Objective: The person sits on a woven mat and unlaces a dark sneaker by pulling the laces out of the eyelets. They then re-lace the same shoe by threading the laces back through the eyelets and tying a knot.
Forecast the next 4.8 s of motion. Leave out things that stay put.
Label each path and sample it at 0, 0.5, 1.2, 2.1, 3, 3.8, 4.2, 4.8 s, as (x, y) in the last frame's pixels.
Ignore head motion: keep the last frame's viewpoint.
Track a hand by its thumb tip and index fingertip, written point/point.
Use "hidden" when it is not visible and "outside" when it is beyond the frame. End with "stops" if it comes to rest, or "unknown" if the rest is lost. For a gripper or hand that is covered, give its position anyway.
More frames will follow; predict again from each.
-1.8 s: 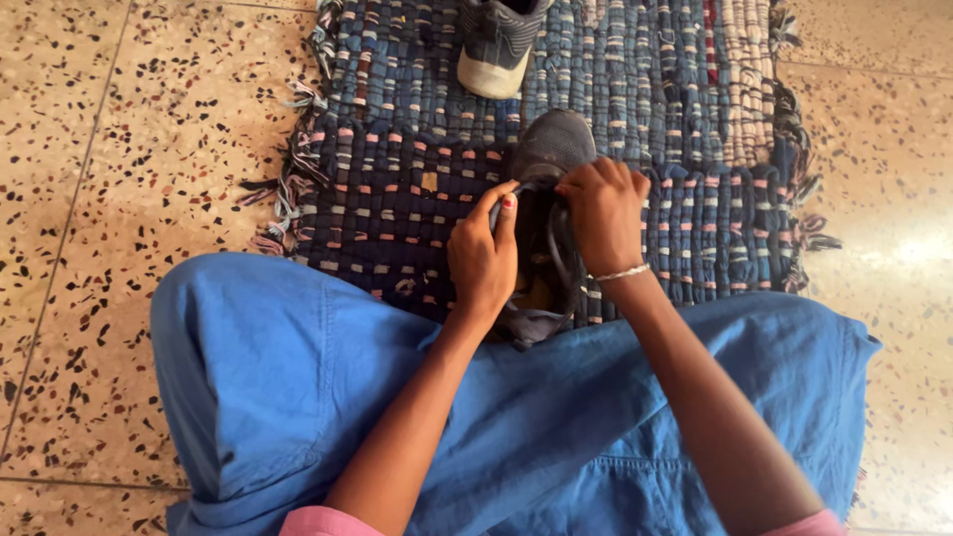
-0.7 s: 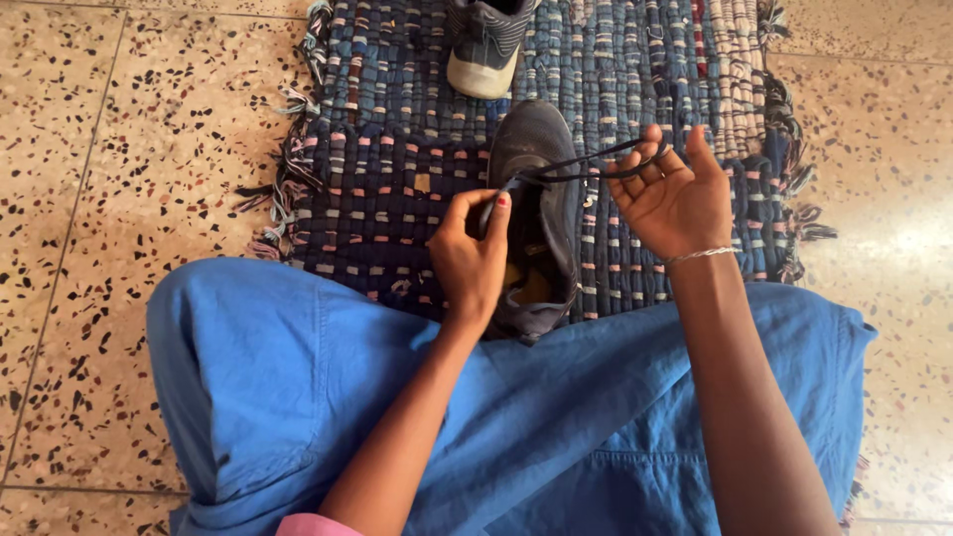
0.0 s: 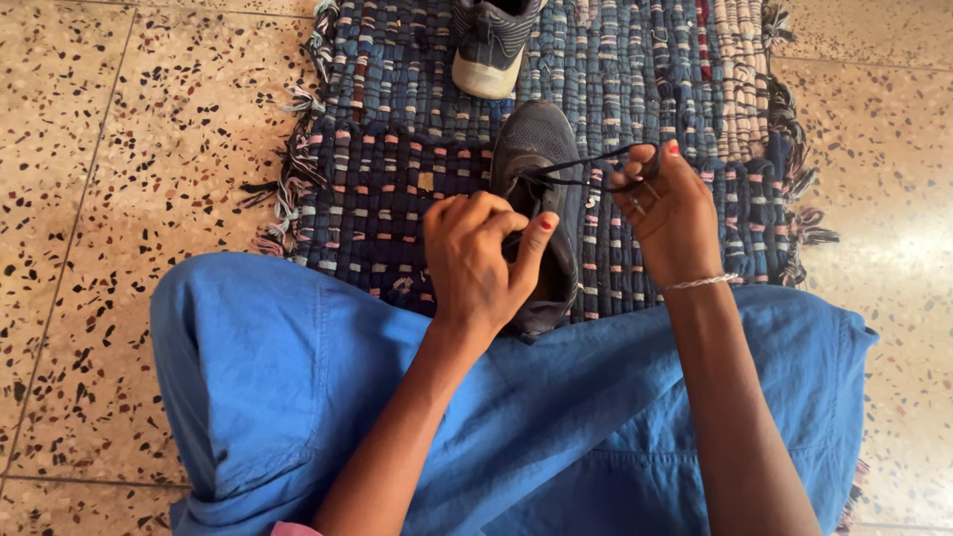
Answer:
dark shoelace: (578, 170) (522, 187) (535, 182) (483, 169) (535, 172) (500, 171) (550, 157) (567, 145)
left hand: (548, 217)/(522, 235) (515, 200)/(513, 173) (522, 193)/(539, 163) (424, 143)/(426, 138) (531, 170)/(517, 173) (479, 140)/(482, 136) (540, 167)/(549, 137) (511, 207)/(511, 179)
right hand: (676, 148)/(642, 155) (532, 173)/(523, 180) (556, 217)/(540, 217) (570, 236)/(564, 192) (572, 234)/(555, 186) (574, 226)/(565, 183) (526, 178)/(539, 161) (588, 168)/(576, 169)

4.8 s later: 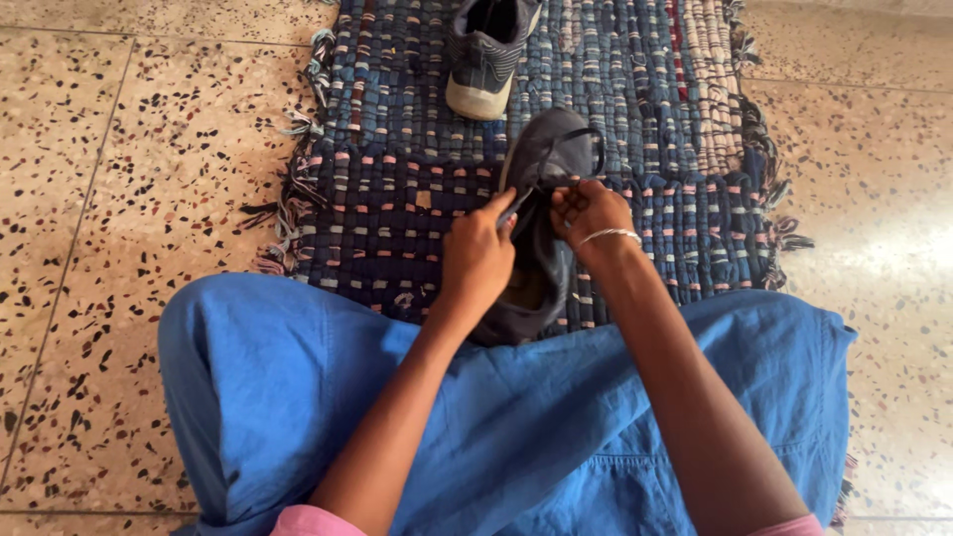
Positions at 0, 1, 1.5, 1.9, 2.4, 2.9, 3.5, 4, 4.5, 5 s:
dark shoelace: (563, 161) (545, 162) (550, 168) (556, 187) (569, 178) (539, 161) (539, 164) (561, 173) (547, 188) (547, 177)
left hand: (513, 220)/(513, 194) (503, 215)/(511, 170) (500, 218)/(505, 173) (493, 219)/(502, 173) (501, 212)/(500, 177) (498, 215)/(498, 168) (505, 217)/(479, 156) (506, 219)/(508, 193) (511, 213)/(512, 190) (504, 217)/(505, 196)
right hand: (583, 183)/(572, 184) (544, 181)/(546, 181) (535, 196)/(539, 193) (593, 207)/(582, 203) (609, 209)/(628, 196) (515, 194)/(521, 183) (540, 184)/(537, 174) (529, 194)/(535, 194) (589, 175)/(561, 202) (548, 184)/(534, 204)

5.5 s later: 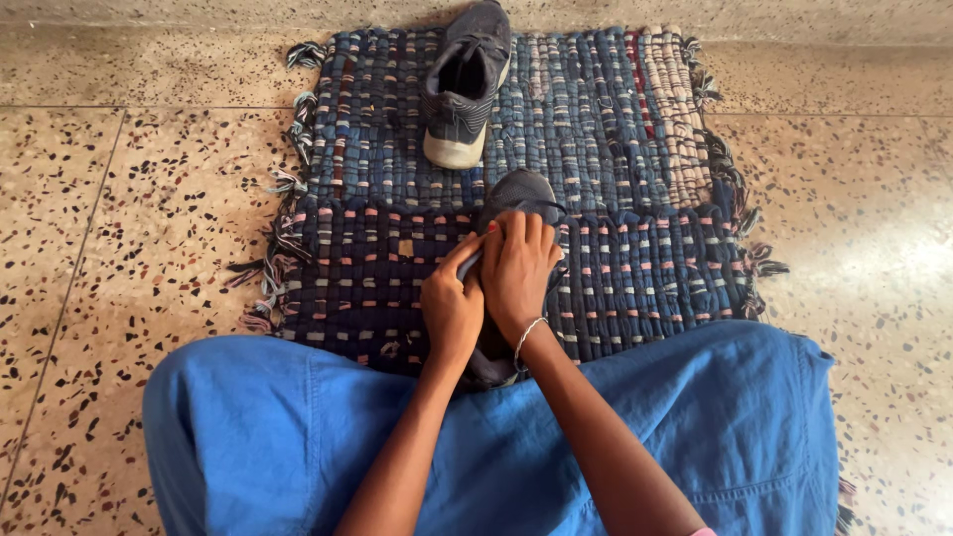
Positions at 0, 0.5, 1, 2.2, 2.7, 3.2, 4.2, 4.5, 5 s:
dark sneaker: (506, 275) (507, 277) (511, 269) (532, 267) (531, 269) (529, 270) (524, 277) (521, 272) (516, 273)
dark shoelace: (530, 210) (512, 216) (520, 218) (533, 204) (527, 206) (530, 212) (531, 238) (529, 247) (518, 232)
left hand: (473, 268)/(482, 236) (475, 260)/(477, 236) (494, 250)/(508, 228) (528, 234)/(525, 236) (489, 214)/(490, 206) (510, 245)/(504, 229) (507, 269)/(512, 250) (506, 258)/(505, 246) (493, 239)/(492, 230)
right hand: (494, 227)/(499, 223) (515, 212)/(523, 202) (510, 290)/(523, 258) (560, 261)/(571, 268) (552, 267)/(564, 265) (556, 256)/(564, 245) (539, 301)/(532, 300) (544, 289)/(563, 273) (561, 283)/(546, 257)

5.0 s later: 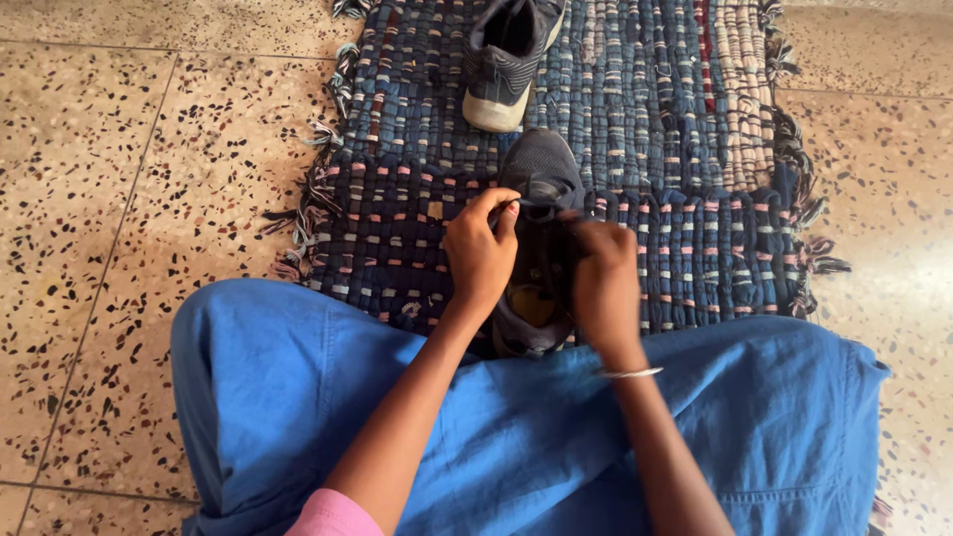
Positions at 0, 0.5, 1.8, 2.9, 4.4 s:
dark sneaker: (536, 243) (539, 248) (516, 235) (533, 242) (541, 245)
left hand: (515, 205)/(514, 196) (526, 215)/(518, 206) (547, 268)/(552, 256) (510, 200)/(523, 189) (528, 197)/(529, 197)
right hand: (583, 257)/(570, 229) (555, 287)/(535, 271) (601, 248)/(582, 233) (543, 219)/(554, 197) (605, 211)/(591, 200)

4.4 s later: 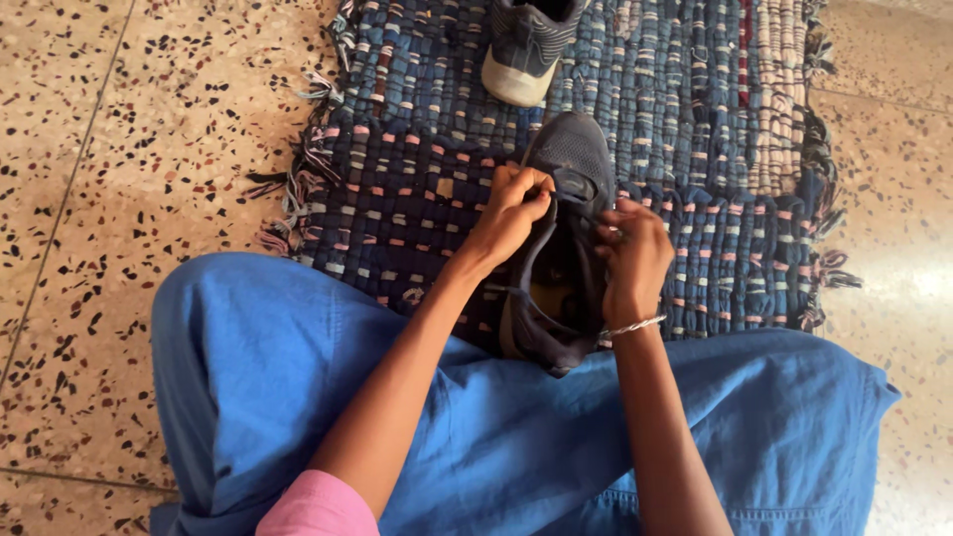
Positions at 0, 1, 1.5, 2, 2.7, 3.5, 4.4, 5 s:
dark shoelace: (575, 191) (610, 205) (571, 216) (568, 207) (567, 197) (572, 202) (576, 191) (601, 184)
left hand: (553, 191)/(554, 191) (561, 212)/(576, 205) (545, 216)/(557, 193) (551, 211)/(552, 211) (553, 182)/(544, 185) (557, 225)/(550, 221) (543, 216)/(551, 183) (546, 219)/(548, 189)
right hand: (631, 216)/(617, 202) (678, 213)/(654, 203) (563, 292)/(564, 278) (567, 243)/(585, 240) (577, 230)/(581, 224) (593, 225)/(592, 205) (593, 197)/(598, 191) (628, 182)/(632, 179)

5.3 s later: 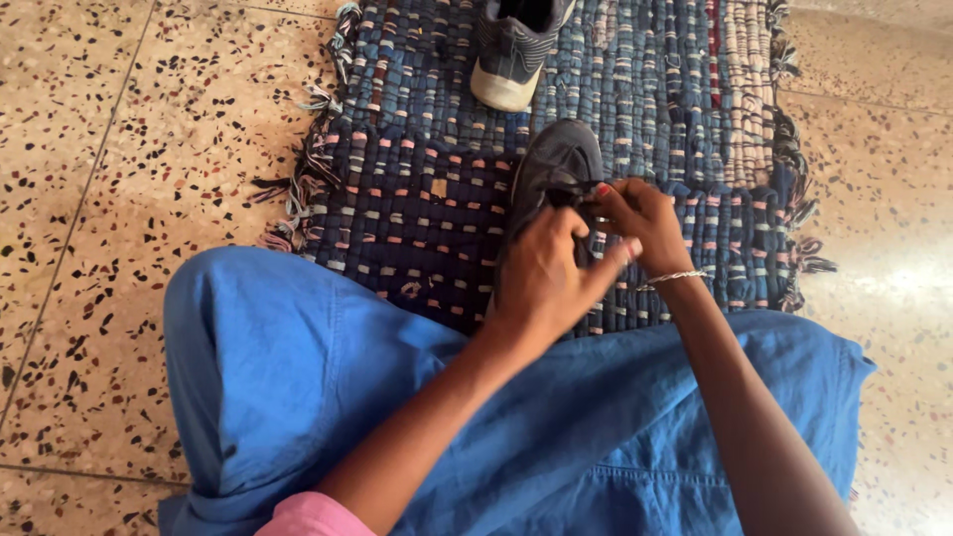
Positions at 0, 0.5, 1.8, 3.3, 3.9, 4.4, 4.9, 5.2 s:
dark sneaker: (548, 226) (555, 242) (558, 237) (561, 238) (552, 238) (551, 239) (563, 242) (559, 240)
dark shoelace: (578, 189) (584, 196) (583, 185) (599, 171) (588, 165) (595, 162) (622, 160) (606, 171)
left hand: (622, 251)/(580, 233) (574, 262)/(562, 223) (588, 268)/(579, 206) (584, 268)/(583, 211) (578, 265)/(575, 211) (579, 264)/(577, 212) (590, 271)/(588, 217) (589, 267)/(579, 222)
right hand: (602, 191)/(599, 198) (605, 197)/(610, 196) (590, 210)/(594, 210) (636, 158)/(622, 172) (597, 200)/(606, 204) (598, 187)/(601, 191) (648, 160)/(658, 164) (610, 192)/(633, 206)

